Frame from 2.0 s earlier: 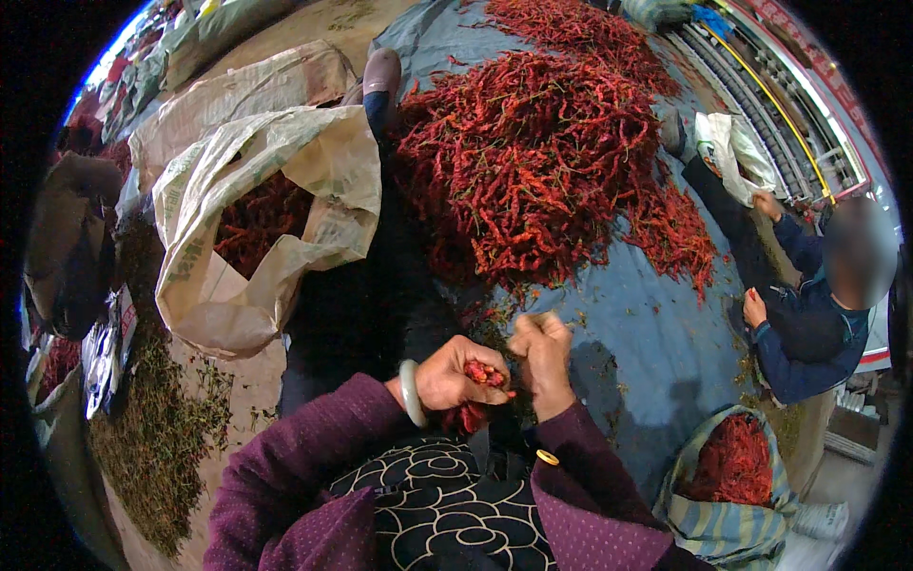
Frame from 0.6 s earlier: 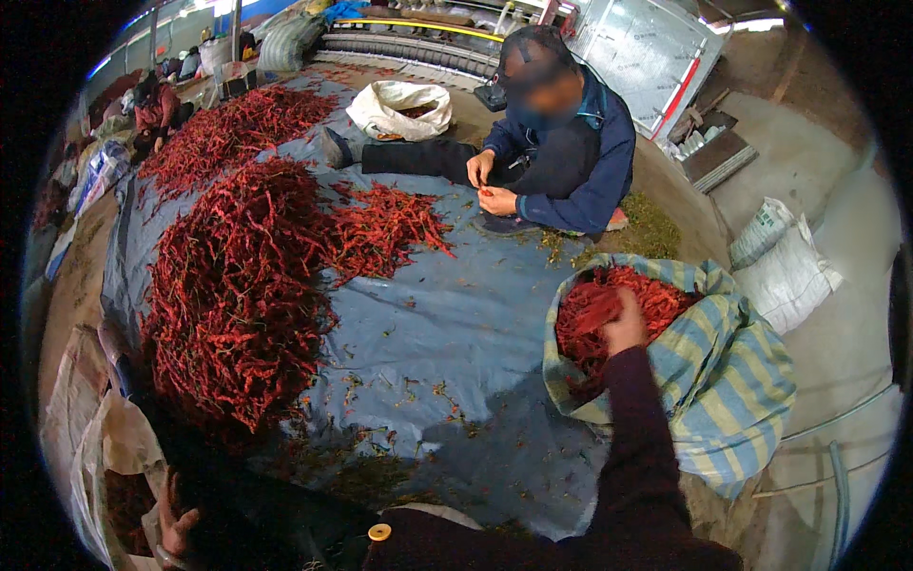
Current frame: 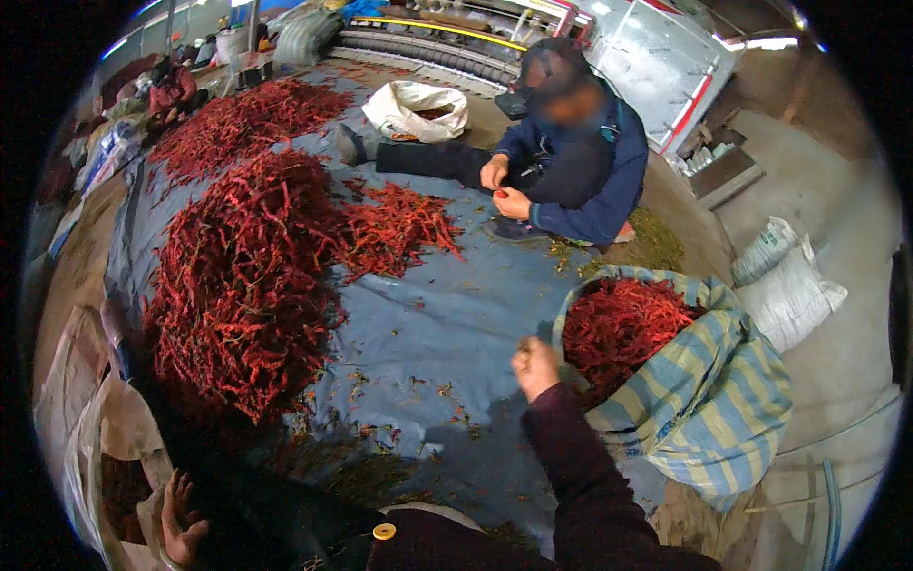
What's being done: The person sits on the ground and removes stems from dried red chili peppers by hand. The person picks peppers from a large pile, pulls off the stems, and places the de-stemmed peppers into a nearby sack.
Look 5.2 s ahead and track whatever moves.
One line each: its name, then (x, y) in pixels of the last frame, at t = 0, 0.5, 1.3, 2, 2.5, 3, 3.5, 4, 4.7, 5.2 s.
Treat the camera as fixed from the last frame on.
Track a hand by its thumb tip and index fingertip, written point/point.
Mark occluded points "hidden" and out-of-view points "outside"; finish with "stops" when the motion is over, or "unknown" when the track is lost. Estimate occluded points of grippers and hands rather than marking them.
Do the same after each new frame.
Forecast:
handful of dried red chili peppers: hidden hidden hidden hidden (255, 445) (252, 456) (250, 467) (248, 479) (260, 472) (299, 485)
left hand: (205, 529)/(177, 472) (214, 540)/(187, 494) (207, 522)/(192, 495) (224, 479)/(222, 466) (271, 462)/(278, 451) (280, 477)/(290, 482) (304, 492)/(316, 508) (253, 471)/(264, 471) (272, 465)/(273, 466) (309, 483)/(312, 487)
right hand: (524, 343)/(523, 345) (666, 307)/(654, 308) (255, 447)/(244, 444) (280, 422)/(279, 408) (272, 454)/(282, 457) (264, 467)/(264, 465) (282, 470)/(291, 472) (284, 381)/(280, 392) (280, 459)/(286, 452) (302, 462)/(307, 469)

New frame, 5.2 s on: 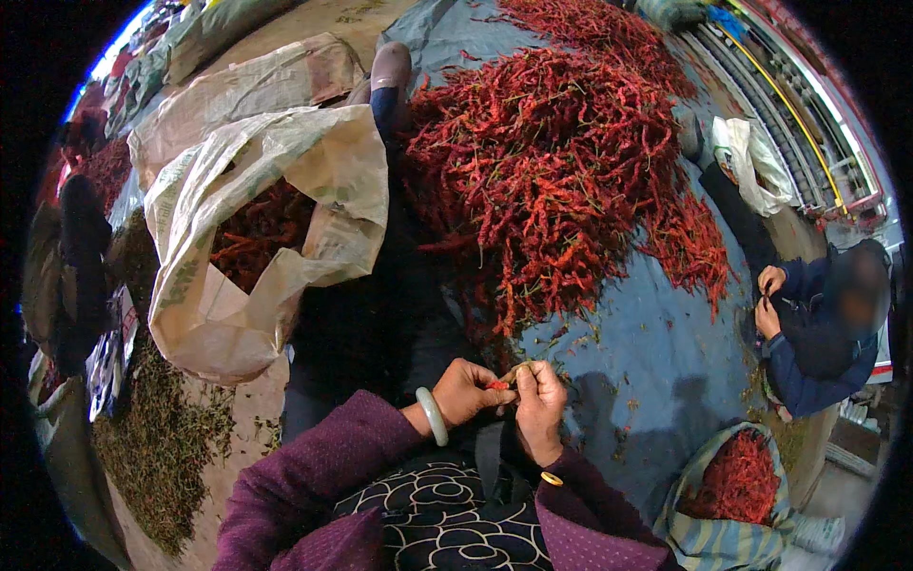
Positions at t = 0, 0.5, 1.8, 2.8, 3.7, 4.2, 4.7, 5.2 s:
handful of dried red chili peppers: (495, 385) (458, 370) (471, 378) (469, 362) hidden hidden hidden hidden
pale orange chili pepper: hidden hidden (526, 334) (561, 310) hidden hidden hidden hidden
left hand: (513, 395)/(508, 398) (466, 341)/(471, 347) (499, 362)/(500, 362) (489, 377)/(491, 370) (442, 339)/(457, 344) (452, 335)/(462, 334) (429, 356)/(435, 348) (439, 400)/(453, 383)
right hand: (520, 369)/(516, 378) (523, 342)/(532, 347) (505, 343)/(508, 338) (540, 310)/(534, 317) (447, 345)/(448, 343) (432, 346)/(433, 338) (438, 369)/(432, 362) (450, 405)/(441, 396)

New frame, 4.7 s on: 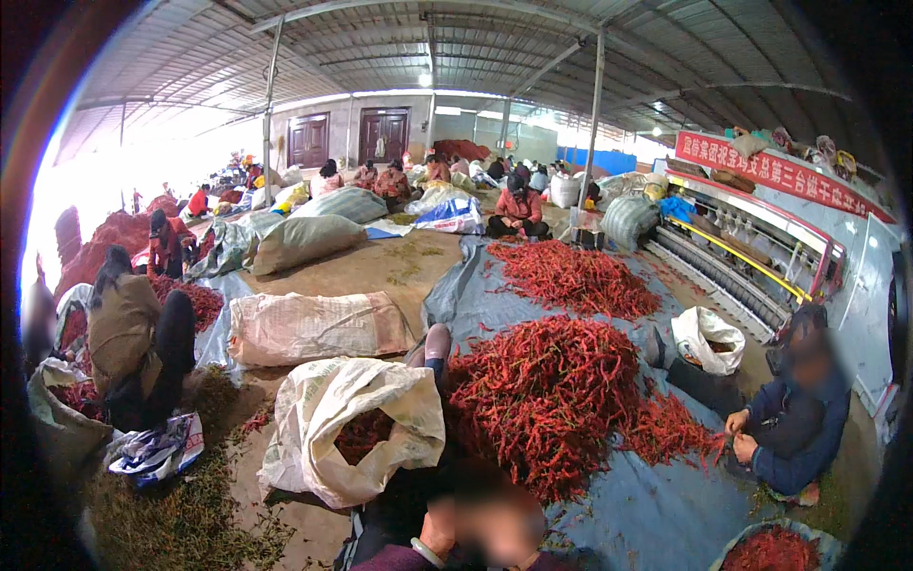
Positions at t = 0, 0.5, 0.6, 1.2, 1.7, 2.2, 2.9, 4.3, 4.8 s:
handful of dried red chili peppers: hidden hidden hidden (394, 549) (417, 532) (437, 515) (481, 508) (483, 478) (499, 530)
left hand: (468, 515)/(472, 511) (475, 539)/(484, 528) (459, 553)/(474, 541) outside (461, 526)/(467, 504) (453, 510)/(458, 494) (503, 513)/(503, 513) (504, 479)/(502, 472) (517, 536)/(514, 540)
right hand: (476, 515)/(472, 512) (483, 541)/(476, 538) (480, 557)/(476, 547) (470, 556)/(465, 553) (413, 443)/(407, 427) (502, 459)/(500, 457) (505, 501)/(511, 502) (527, 465)/(530, 464) (513, 522)/(520, 523)

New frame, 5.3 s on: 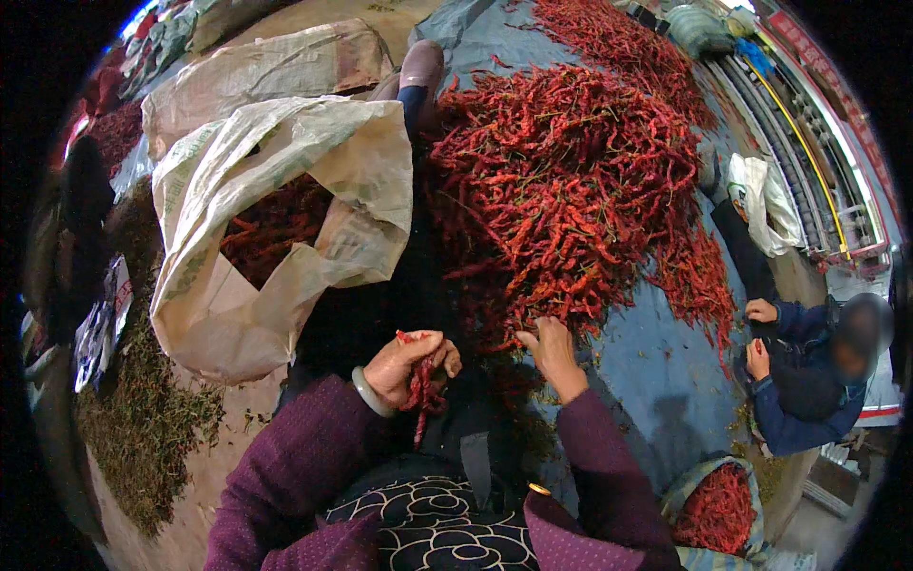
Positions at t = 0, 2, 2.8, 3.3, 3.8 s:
handful of dried red chili peppers: (421, 380) (481, 355) (443, 384) (518, 419) (504, 444)
left hand: (439, 333)/(434, 359) (508, 372)/(507, 350) (473, 368)/(480, 371) (522, 406)/(526, 399) (506, 463)/(510, 459)
right hand: (523, 332)/(534, 333) (533, 342)/(532, 339) (542, 383)/(540, 376) (546, 410)/(555, 408) (523, 466)/(524, 465)

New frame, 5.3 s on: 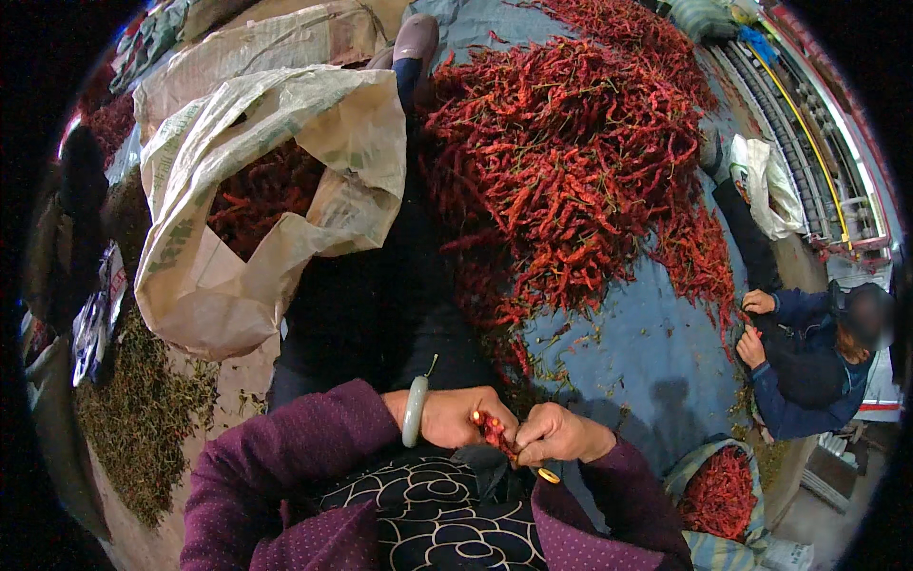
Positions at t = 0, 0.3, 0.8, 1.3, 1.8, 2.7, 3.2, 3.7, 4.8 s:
handful of dried red chili peppers: (492, 430) (441, 359) (468, 337) (492, 417) (441, 359) (501, 413) (448, 361) (461, 349) (470, 383)
left hand: (497, 457)/(504, 453) (473, 346)/(480, 349) (484, 352)/(491, 337) (490, 418)/(497, 410) (475, 363)/(474, 364) (499, 412)/(509, 398) (474, 343)/(480, 343) (486, 367)/(492, 356) (497, 408)/(495, 405)
right hand: (523, 461)/(527, 459) (541, 327)/(551, 328) (530, 329)/(537, 329) (515, 417)/(525, 416) (540, 359)/(552, 364) (535, 405)/(535, 406) (533, 353)/(540, 359) (547, 323)/(549, 330) (513, 394)/(516, 407)

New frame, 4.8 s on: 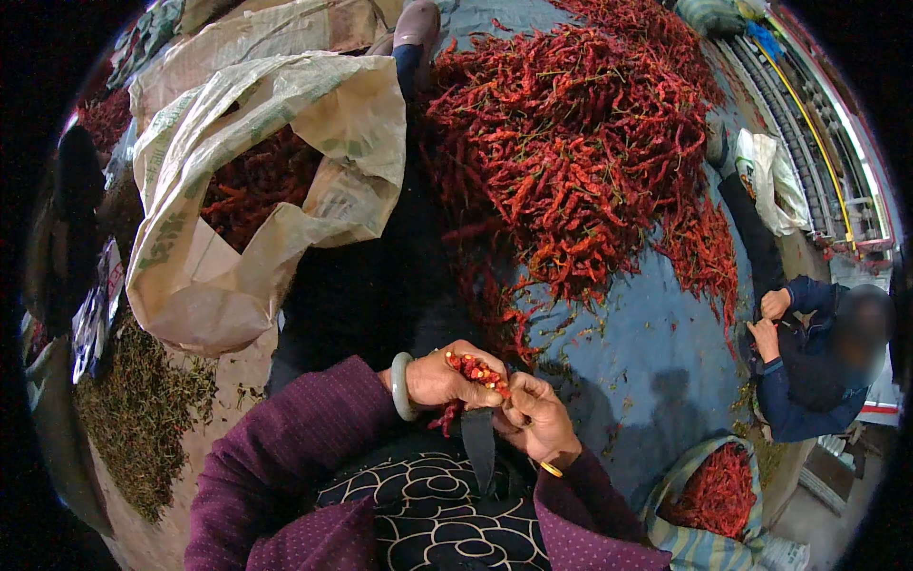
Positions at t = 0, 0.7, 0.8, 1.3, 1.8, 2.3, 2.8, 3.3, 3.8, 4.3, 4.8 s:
handful of dried red chili peppers: (472, 378) (433, 350) (444, 345) (473, 369) (471, 366) (478, 377) (425, 348) (474, 323) (509, 351) (477, 355) (433, 335)
single dried red chili pepper: hidden hidden hidden (513, 367) (494, 352) hidden hidden hidden hidden hidden hidden
left hand: (499, 404)/(497, 401) (466, 332)/(467, 333) (468, 329)/(467, 332) (501, 348)/(510, 344) (497, 364)/(505, 353) (505, 382)/(499, 381) (452, 349)/(446, 340) (488, 339)/(498, 315) (515, 368)/(516, 357) (510, 374)/(506, 374) (457, 326)/(458, 315)
right hand: (516, 390)/(518, 404) (535, 339)/(538, 336) (533, 327)/(537, 324) (515, 403)/(507, 395) (520, 365)/(523, 348) (513, 362)/(518, 367) (540, 351)/(553, 347) (536, 327)/(543, 321) (531, 371)/(541, 370) (536, 366)/(531, 376) (537, 364)/(531, 368)

